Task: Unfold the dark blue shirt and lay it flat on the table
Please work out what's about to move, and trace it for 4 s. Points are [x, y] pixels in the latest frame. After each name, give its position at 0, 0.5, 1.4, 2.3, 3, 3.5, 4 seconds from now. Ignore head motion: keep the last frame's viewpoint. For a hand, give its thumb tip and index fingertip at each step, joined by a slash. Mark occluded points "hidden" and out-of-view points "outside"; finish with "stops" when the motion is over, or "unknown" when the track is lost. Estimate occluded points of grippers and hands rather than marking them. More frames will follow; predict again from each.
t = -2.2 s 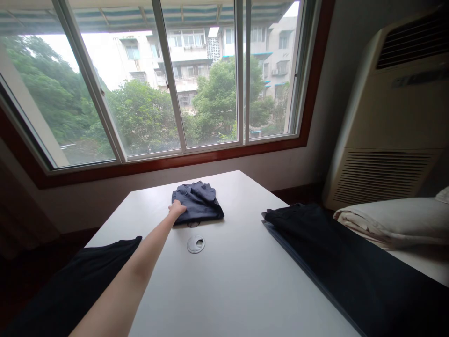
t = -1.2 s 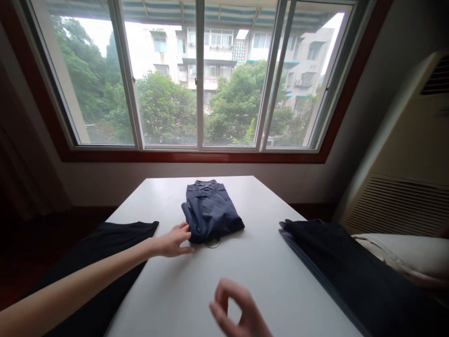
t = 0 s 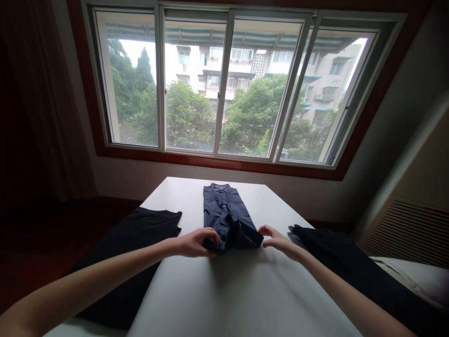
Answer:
dark blue button-up shirt: [227, 215] [226, 235] [225, 266] [231, 274] [230, 266] [230, 268] [228, 269]
left hand: [213, 256]/[218, 249] [206, 304]/[223, 300] [193, 329]/[201, 317] [193, 331]/[197, 298] [195, 328]/[194, 292] [176, 300]/[177, 280] [171, 305]/[175, 294]
right hand: [265, 244]/[257, 233] [256, 256]/[248, 245] [257, 317]/[258, 299] [262, 330]/[254, 316] [261, 314]/[258, 293] [289, 305]/[291, 287] [291, 308]/[292, 292]

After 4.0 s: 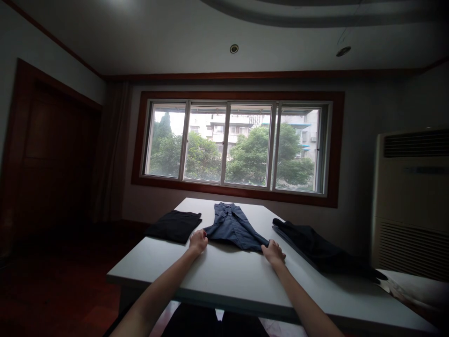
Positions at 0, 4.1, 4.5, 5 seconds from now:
left hand: [205, 238]/[206, 237] [202, 305]/[200, 316] [215, 254]/[216, 246] [215, 244]/[214, 248]
right hand: [265, 247]/[268, 243] [253, 297]/[257, 310] [242, 249]/[240, 244] [244, 247]/[241, 246]

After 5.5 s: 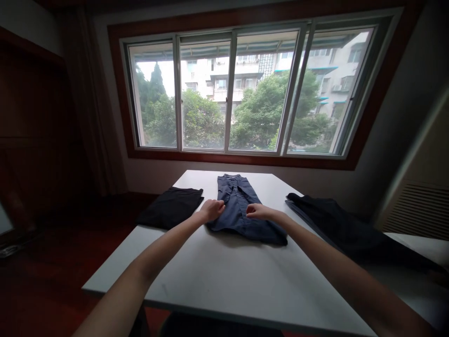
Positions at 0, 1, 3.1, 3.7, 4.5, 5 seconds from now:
dark blue button-up shirt: [239, 205] [238, 208] [239, 207] [239, 207] [238, 201] [236, 195]
left hand: [225, 208]/[221, 211] [222, 186]/[224, 181] [212, 181]/[215, 174] [217, 190]/[217, 187] [218, 223]/[222, 211] [203, 230]/[207, 222]
right hand: [248, 217]/[246, 216] [246, 190]/[249, 188] [272, 185]/[270, 178] [257, 193]/[253, 188] [267, 209]/[265, 204] unknown

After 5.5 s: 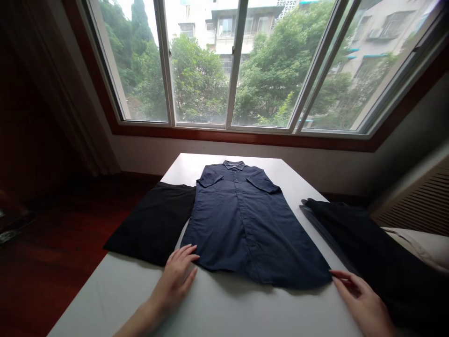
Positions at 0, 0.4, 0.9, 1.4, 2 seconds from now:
dark blue button-up shirt: [243, 217] [241, 210] [242, 208] stops
left hand: [194, 267]/[201, 257] [224, 291]/[237, 286] [247, 294]/[263, 279] [251, 299]/[265, 284] [256, 311]/[268, 291]

